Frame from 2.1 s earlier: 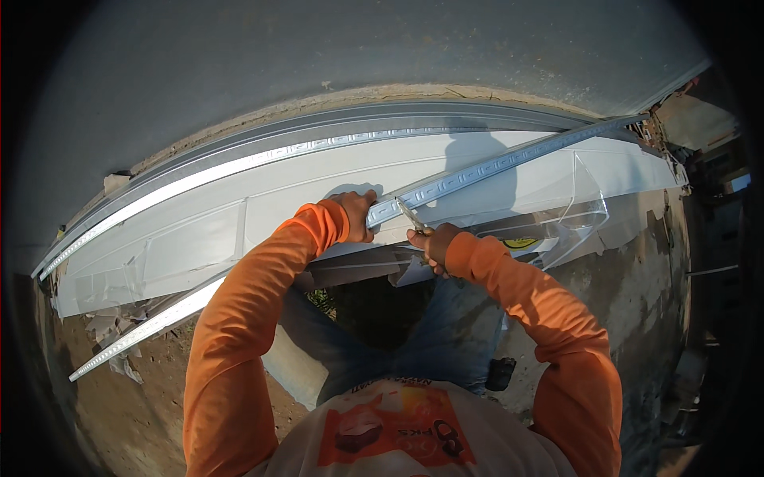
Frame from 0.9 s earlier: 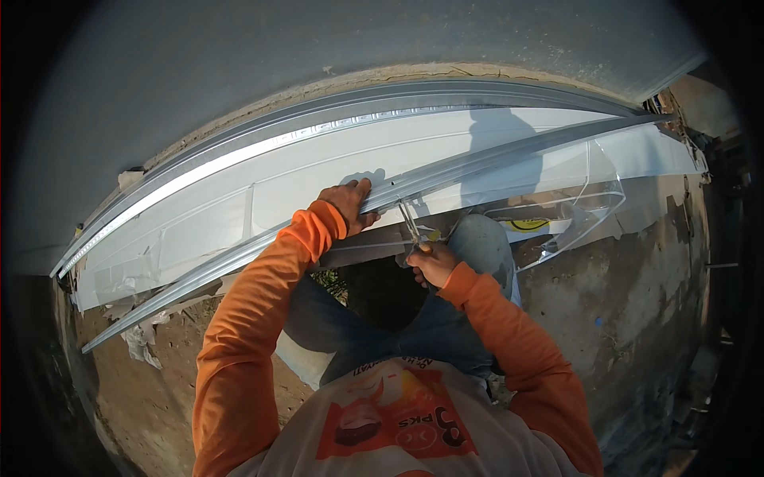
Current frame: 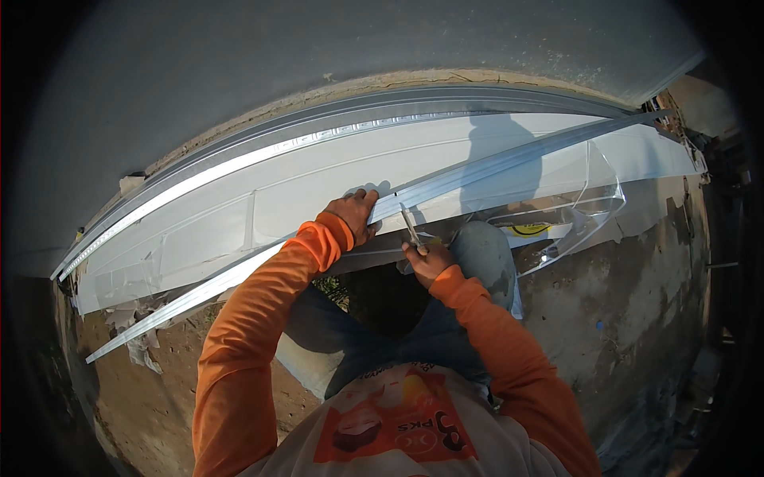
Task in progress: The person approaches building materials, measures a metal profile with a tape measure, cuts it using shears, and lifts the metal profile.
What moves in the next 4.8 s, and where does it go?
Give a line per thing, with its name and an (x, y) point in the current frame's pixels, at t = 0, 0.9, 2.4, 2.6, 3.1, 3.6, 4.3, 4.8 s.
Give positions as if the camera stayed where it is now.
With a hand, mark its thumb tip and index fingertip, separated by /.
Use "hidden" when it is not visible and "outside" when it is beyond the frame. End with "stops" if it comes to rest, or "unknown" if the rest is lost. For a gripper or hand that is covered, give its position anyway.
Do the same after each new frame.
metal shears: (413, 233) (415, 228) (422, 231) (421, 230) (418, 226) (417, 227) (422, 238) (437, 254)
right hand: (403, 244)/(412, 253) (403, 236)/(414, 257) (410, 232)/(431, 257) (406, 229)/(433, 260) (412, 227)/(431, 252) (406, 236)/(430, 262) (411, 245)/(425, 269) (434, 282)/(442, 287)

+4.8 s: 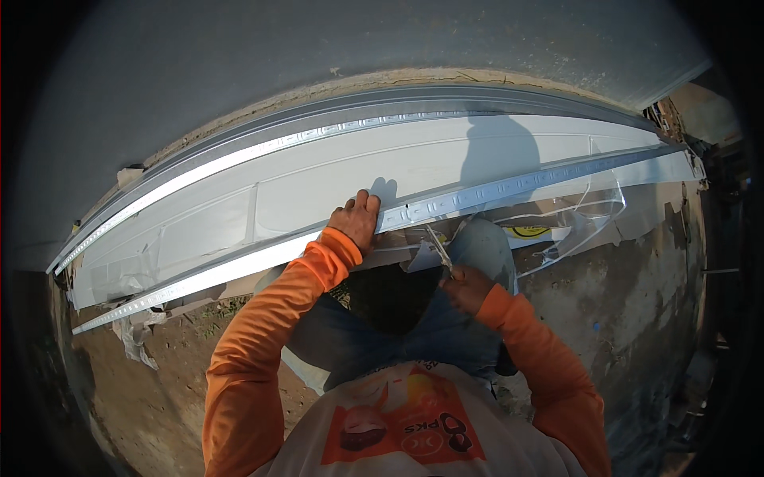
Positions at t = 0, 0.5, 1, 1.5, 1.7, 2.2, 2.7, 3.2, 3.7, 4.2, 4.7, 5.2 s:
metal shears: (442, 253) (425, 248) (417, 243) (419, 239) (419, 236) (419, 235) (415, 236) (413, 233) (445, 236) (427, 250) (443, 255) (438, 247)
left hand: (376, 231)/(367, 202) (380, 226)/(373, 204) (381, 226)/(374, 205) (379, 228)/(374, 203) (381, 228)/(375, 203) (380, 232)/(377, 205) (378, 231)/(374, 204) (383, 230)/(372, 199) (380, 238)/(365, 210) (386, 230)/(375, 201) (397, 236)/(380, 208) (400, 244)/(383, 217)
right hand: (439, 280)/(447, 286) (423, 277)/(423, 282) (408, 262)/(411, 270) (410, 250)/(414, 263) (408, 246)/(414, 264) (409, 245)/(418, 263) (406, 245)/(411, 260) (404, 244)/(408, 258) (443, 266)/(453, 276) (417, 269)/(424, 286) (439, 276)/(444, 289) (426, 264)/(436, 278)

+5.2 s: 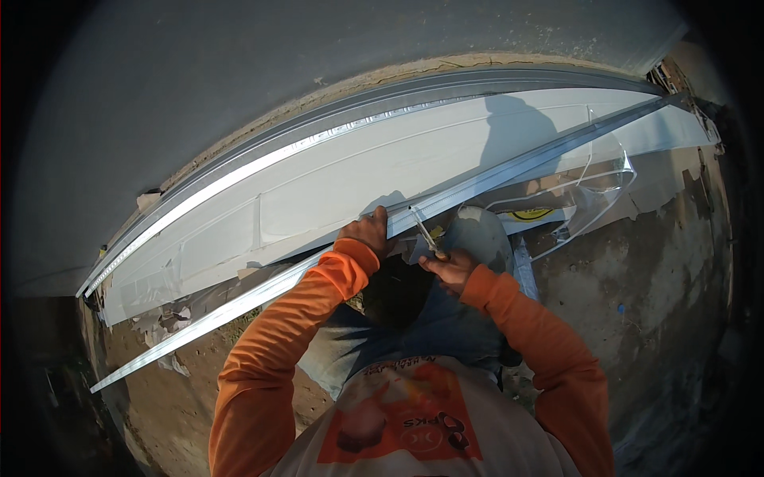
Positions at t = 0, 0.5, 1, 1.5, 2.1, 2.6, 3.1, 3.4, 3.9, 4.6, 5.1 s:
long silver metal profile: (398, 222) (403, 230) (406, 229) (413, 236) (413, 240) (412, 251) (410, 249) (407, 248) (407, 255) stops
metal shears: (427, 238) (431, 246) (433, 241) (441, 248) (439, 249) (446, 258) (442, 257) (440, 256) (439, 260) (440, 265) (435, 266)
left hand: (395, 239)/(376, 214) (400, 247)/(380, 225) (398, 247)/(382, 227) (406, 247)/(386, 230) (405, 256)/(389, 235) (400, 271)/(392, 248) (399, 267)/(394, 253) (395, 265)/(389, 251) (398, 273)/(394, 259) stops
right hand: (416, 255)/(429, 269) (421, 266)/(431, 272) (426, 256)/(438, 273) (440, 262)/(450, 278) (436, 267)/(446, 281) (437, 275)/(451, 285) (435, 268)/(449, 283) (433, 268)/(444, 278) (432, 273)/(443, 286) (434, 277)/(447, 294) (429, 273)/(439, 290)

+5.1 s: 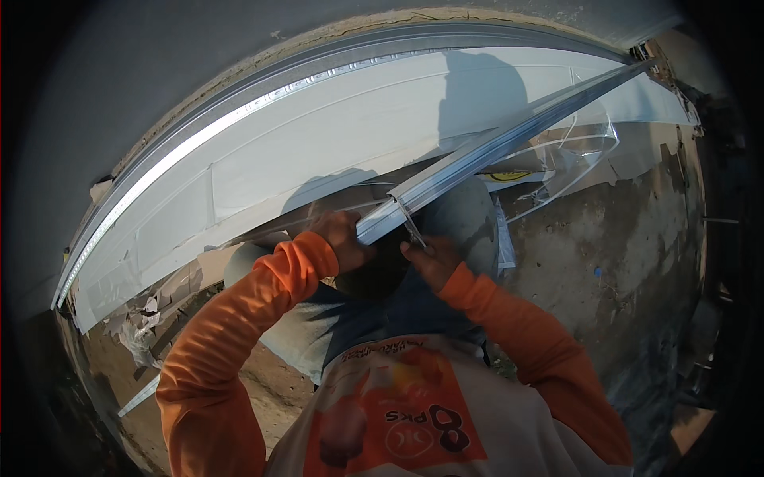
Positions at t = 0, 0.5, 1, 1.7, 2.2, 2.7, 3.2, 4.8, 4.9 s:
long silver metal profile: (376, 223) (184, 348) (207, 334) (180, 380) (139, 402) (119, 338) (238, 235) stops
long silver metal profile: hidden (485, 87) (485, 87) (485, 87) (485, 87) (485, 87) (485, 87) (564, 124) (567, 122)
metal shears: (413, 230) (518, 217) (468, 212) (480, 190) (458, 164) (445, 149) (523, 199) hidden hidden
left hand: (369, 242)/(362, 226) (376, 253)/(366, 237) (383, 249)/(384, 223) (174, 353)/(178, 336) (148, 354)/(140, 325) (146, 252)/(146, 280) (180, 175)/(160, 170) (476, 256)/(496, 182) (439, 273)/(485, 203)
right hand: (406, 238)/(418, 256) (496, 230)/(493, 238) (443, 228)/(441, 214) (434, 217)/(430, 201) (451, 202)/(443, 191) (444, 148)/(438, 155) (525, 190)/(515, 185) (606, 131)/(566, 107) (607, 117)/(574, 97)

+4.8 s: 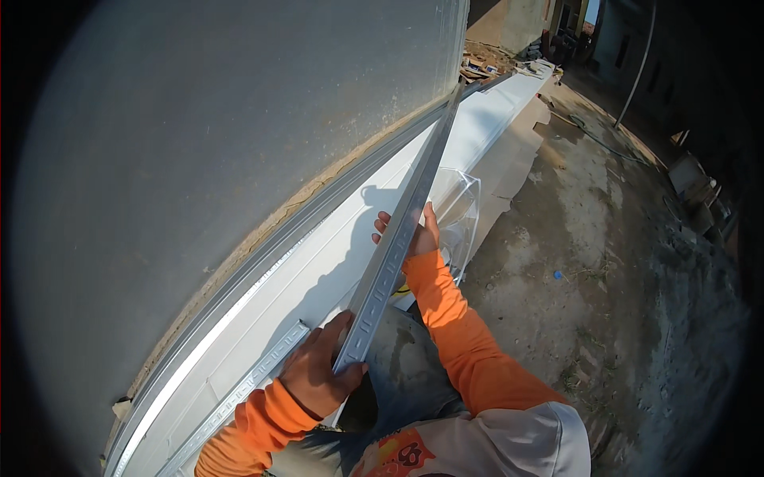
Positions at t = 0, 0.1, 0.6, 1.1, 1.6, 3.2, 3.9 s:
long silver metal profile: (402, 227) (402, 225) (383, 257) (360, 263) (313, 310) hidden (153, 451)
left hand: (360, 365)/(346, 318) (349, 385)/(342, 335) (265, 462)/(241, 434) (281, 469)/(255, 453) outside/(233, 474) unknown
right hand: (433, 201)/(399, 212) (426, 191)/(398, 201) (409, 204)/(396, 209) (337, 291)/(330, 298) (447, 232)/(437, 227) unknown

